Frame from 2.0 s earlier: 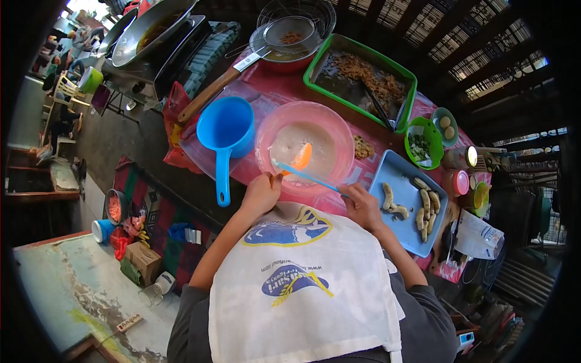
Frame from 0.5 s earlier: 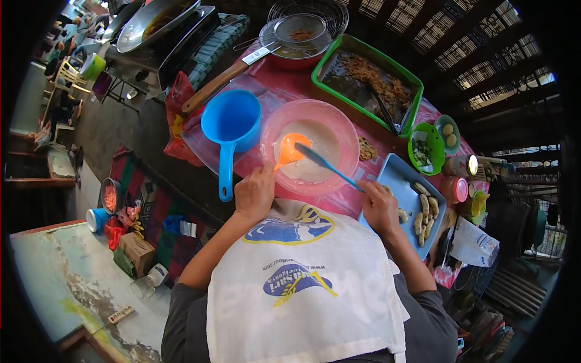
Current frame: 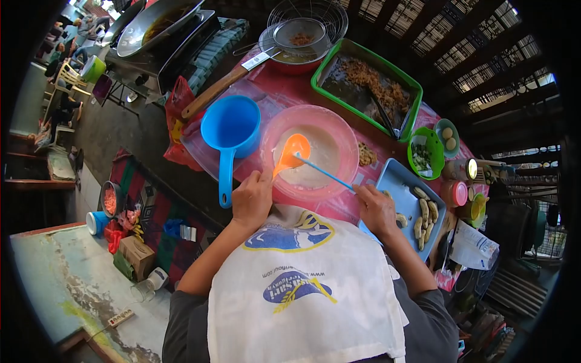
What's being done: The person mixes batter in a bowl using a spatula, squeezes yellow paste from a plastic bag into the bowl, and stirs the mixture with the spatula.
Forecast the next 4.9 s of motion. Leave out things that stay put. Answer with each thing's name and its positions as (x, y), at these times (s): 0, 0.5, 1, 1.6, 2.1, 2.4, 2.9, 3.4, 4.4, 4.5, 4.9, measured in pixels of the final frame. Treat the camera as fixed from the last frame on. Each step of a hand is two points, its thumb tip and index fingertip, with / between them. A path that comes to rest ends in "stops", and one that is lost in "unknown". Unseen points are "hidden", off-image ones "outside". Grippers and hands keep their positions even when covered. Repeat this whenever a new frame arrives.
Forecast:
orange plastic spatula: (290, 155) (277, 155) (290, 169) (281, 157) (291, 156) (304, 146) (321, 142) (297, 184) (310, 176) (312, 175) (296, 174)
blue plastic spoon: (321, 171) (340, 161) (319, 165) (324, 173) (377, 119) (365, 104) stops
left hand: (270, 181)/(269, 175) (265, 181)/(259, 180) (279, 185)/(273, 184) (265, 181)/(259, 184) (273, 179)/(274, 193) (287, 172)/(291, 186) (289, 186)/(294, 186) (112, 340)/outside (79, 309)/(97, 319) (80, 272)/(104, 267) (189, 229)/(199, 231)
right hand: (360, 197)/(356, 189) (364, 197)/(363, 190) (343, 200)/(344, 195) (364, 200)/(360, 194) (395, 153)/(395, 143) (370, 136)/(371, 131) (337, 156)/(339, 157) (327, 184)/(325, 182) (336, 168)/(338, 164) (327, 180)/(328, 176) (317, 182)/(314, 177)

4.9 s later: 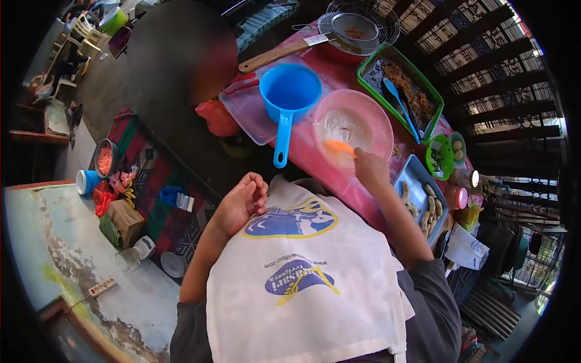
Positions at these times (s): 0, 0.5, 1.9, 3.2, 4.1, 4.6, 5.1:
orange plastic spatula: (345, 149) (352, 129) (353, 151) (359, 160) (362, 116) (337, 117) (366, 123)
left hand: (251, 181)/(259, 185) (257, 223)/(263, 222) (223, 224)/(226, 225) (224, 213)/(229, 216) (329, 169)/(315, 148) (321, 138)/(311, 122) (321, 139)/(313, 126)
right hand: (364, 159)/(360, 155) (366, 144)/(363, 135) (366, 162)/(364, 155) (373, 165)/(375, 161) (371, 132)/(368, 126) (357, 130)/(349, 121) (382, 134)/(378, 131)

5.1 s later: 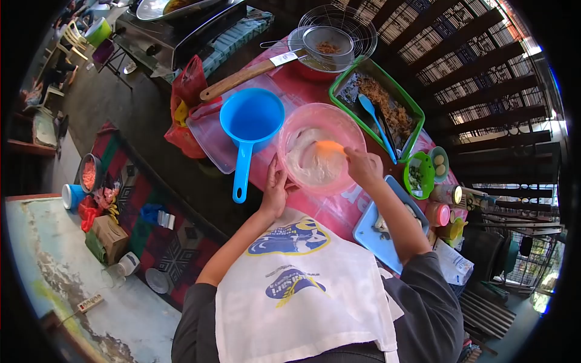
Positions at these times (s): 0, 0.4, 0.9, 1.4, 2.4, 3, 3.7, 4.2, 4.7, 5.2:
orange plastic spatula: (334, 148) (344, 152) (343, 162) (336, 152) (331, 171) stops
left hand: (284, 169)/(277, 154) (287, 173)/(279, 158) (290, 181)/(286, 169) (268, 233)/(275, 237) (205, 239)/(204, 232) (205, 247)/(209, 242) (225, 217)/(223, 215) (242, 224)/(241, 221) (239, 216)/(234, 211) (288, 223)/(282, 218)
right hand: (352, 160)/(348, 156) (361, 165)/(357, 161) (352, 179)/(353, 173) (348, 169)/(350, 165) (343, 183)/(339, 173) (275, 229)/(274, 219) (278, 238)/(282, 235) (284, 229)/(290, 225) (318, 232)/(317, 228) (465, 241)/(466, 239)

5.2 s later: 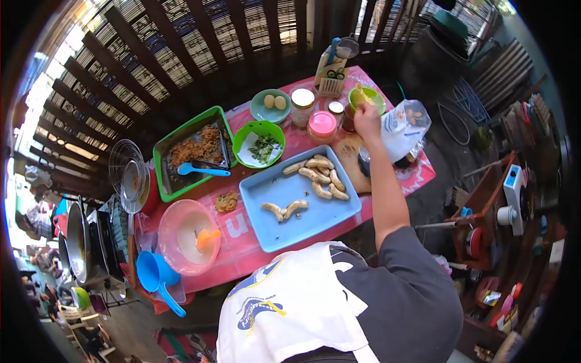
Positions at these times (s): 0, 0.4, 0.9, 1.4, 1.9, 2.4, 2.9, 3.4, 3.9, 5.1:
plastic bag of yellow paste: (362, 97) (362, 97) (366, 99) (357, 73) (222, 215) (209, 240) (210, 237) (214, 233) (225, 232) (234, 223)
left hand: (247, 281)/(245, 281) (254, 286)/(251, 286) (255, 291)/(252, 289) (224, 254)/(223, 242) (188, 257)/(185, 236) (183, 263)/(184, 253) (183, 261)/(183, 254) (185, 252)/(185, 244) (189, 253)/(191, 246) (189, 250)/(202, 250)
right hand: (360, 108)/(359, 104) (362, 98)/(366, 98) (371, 89)/(380, 92) (356, 66)/(357, 68) (186, 225)/(191, 227) (170, 275)/(169, 261) (172, 269)/(174, 261) (170, 258)/(172, 254) (171, 261)/(180, 255) (182, 251)/(195, 243)

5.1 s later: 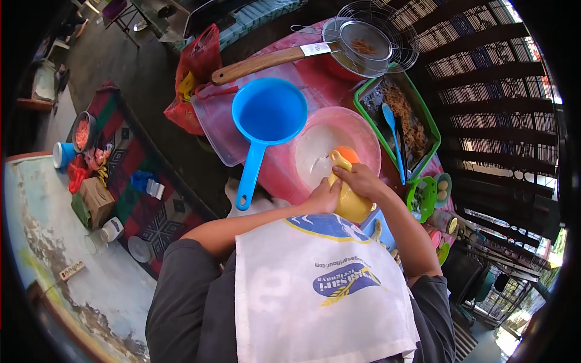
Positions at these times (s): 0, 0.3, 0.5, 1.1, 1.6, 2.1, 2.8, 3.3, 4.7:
plastic bag of yellow paste: (350, 192) (350, 193) (351, 194) (355, 193) (355, 194) (355, 195) (354, 194) (354, 194) (362, 196)
left hand: (338, 179)/(328, 182) (336, 179)/(329, 184) (336, 180)/(328, 183) (338, 178)/(335, 179) (339, 178)/(335, 178) (342, 180)/(334, 179) (338, 179)/(331, 181) (338, 177)/(331, 179) (354, 194)/(351, 185)
right hand: (335, 170)/(343, 179) (332, 168)/(345, 179) (333, 169)/(344, 175) (335, 175)/(340, 179) (335, 170)/(338, 178) (339, 165)/(344, 180) (336, 164)/(344, 177) (341, 162)/(346, 174) (362, 204)/(372, 180)

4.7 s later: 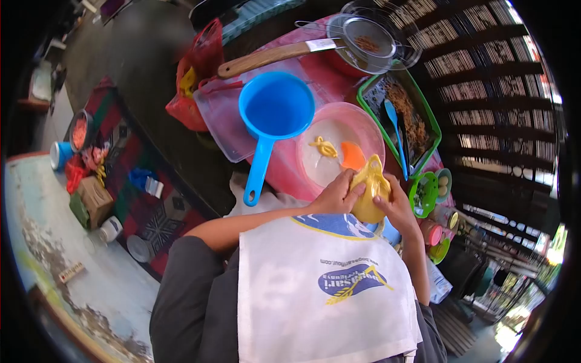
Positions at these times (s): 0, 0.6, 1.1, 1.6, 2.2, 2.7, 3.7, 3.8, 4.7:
plastic bag of yellow paste: (369, 191) (372, 226) (370, 214) (361, 199) (358, 199) (357, 195) (359, 191) (358, 190) (380, 225)
left hand: (362, 189)/(358, 180) (366, 234)/(369, 215) (363, 216)/(364, 204) (356, 193)/(348, 186) (352, 187)/(344, 179) (349, 183)/(336, 177) (347, 178)/(338, 174) (346, 174)/(338, 173) (380, 213)/(379, 196)
right hand: (371, 199)/(379, 175) (364, 242)/(374, 217) (367, 221)/(370, 208) (361, 189)/(360, 187) (346, 175)/(349, 183) (342, 167)/(347, 176) (341, 161)/(349, 168) (348, 165)/(355, 168) (375, 238)/(374, 213)

